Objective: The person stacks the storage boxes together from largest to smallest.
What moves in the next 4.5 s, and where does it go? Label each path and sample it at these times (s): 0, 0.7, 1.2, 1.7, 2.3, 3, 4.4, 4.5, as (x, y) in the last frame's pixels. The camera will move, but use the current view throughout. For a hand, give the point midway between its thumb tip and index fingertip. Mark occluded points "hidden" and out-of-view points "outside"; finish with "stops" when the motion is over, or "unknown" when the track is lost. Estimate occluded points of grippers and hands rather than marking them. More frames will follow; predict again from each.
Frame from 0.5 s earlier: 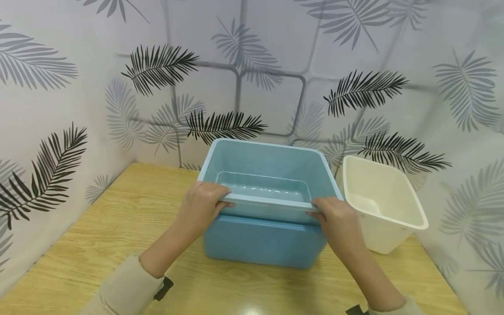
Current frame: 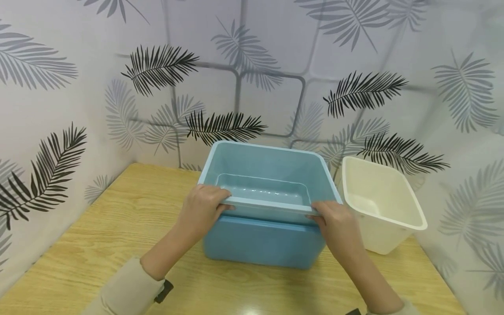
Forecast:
left hand: (235, 200) (235, 205) (236, 207) (237, 207) (243, 210) (247, 212) (330, 220) (333, 221)
right hand: (307, 208) (306, 213) (305, 214) (304, 219) (307, 219) (306, 219) (360, 219) (362, 219)

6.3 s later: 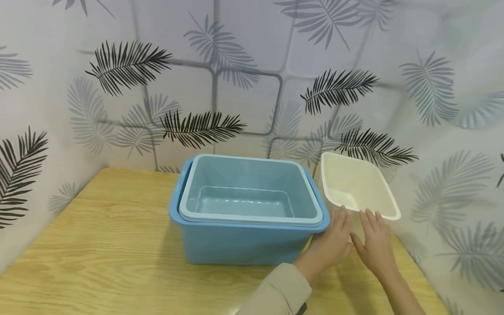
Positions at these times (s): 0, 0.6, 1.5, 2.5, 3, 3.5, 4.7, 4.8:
right hand: (348, 219) (348, 219) (357, 223) (358, 224) (353, 225) (361, 227) stops

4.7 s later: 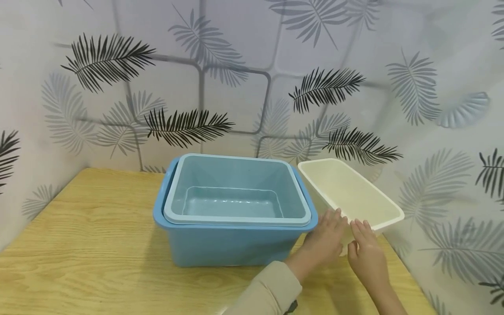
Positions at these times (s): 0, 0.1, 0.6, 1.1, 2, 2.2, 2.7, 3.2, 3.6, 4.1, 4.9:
cream storage box: (347, 199) (347, 199) (350, 201) (347, 204) (351, 206) (353, 207) (355, 209) (355, 210) (355, 212) (357, 213) (359, 220)
left hand: (337, 225) (335, 222) (336, 223) (342, 229) (330, 222) (332, 223) (340, 229) (331, 224) (337, 222) (328, 226) (328, 232)
right hand: (348, 227) (348, 227) (357, 230) (367, 231) (363, 230) (368, 230) (378, 231) (379, 228) (382, 220) (370, 230) (382, 239)

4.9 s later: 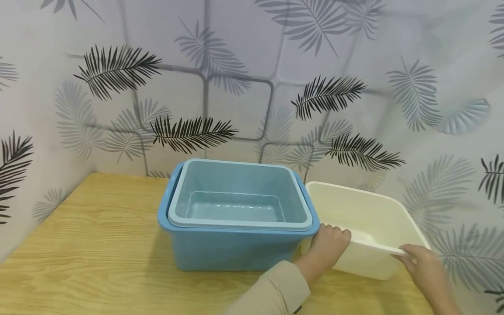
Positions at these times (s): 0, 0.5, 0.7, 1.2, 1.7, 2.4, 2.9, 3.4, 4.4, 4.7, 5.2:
cream storage box: (362, 226) (373, 229) (376, 227) (387, 217) (394, 203) (395, 184) (394, 170) (374, 164) (334, 159) (322, 155) (302, 155)
left hand: (331, 237) (338, 235) (339, 232) (348, 216) (354, 201) (355, 184) (352, 174) (335, 169) (298, 165) (286, 163) (266, 166)
right hand: (386, 245) (397, 245) (401, 243) (414, 231) (426, 217) (434, 203) (434, 190) (411, 182) (368, 172) (357, 171) (336, 171)

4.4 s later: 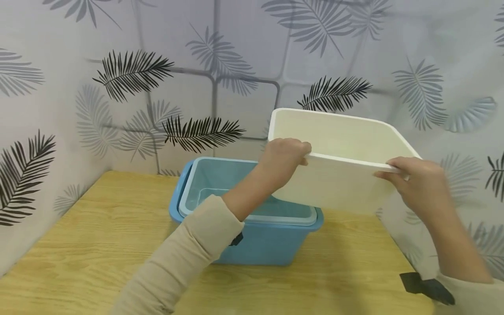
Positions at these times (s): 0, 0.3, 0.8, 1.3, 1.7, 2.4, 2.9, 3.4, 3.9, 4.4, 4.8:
cream storage box: (337, 157) (325, 153) (306, 153) (285, 151) (273, 151) (259, 156) (258, 160) (258, 166) (256, 172) (255, 175) (253, 178)
left hand: (302, 162) (291, 160) (271, 163) (253, 161) (242, 161) (229, 165) (227, 173) (227, 180) (226, 187) (226, 191) (225, 195)
right hand: (371, 169) (360, 169) (340, 169) (320, 167) (309, 167) (297, 172) (294, 178) (293, 185) (289, 192) (287, 197) (285, 200)

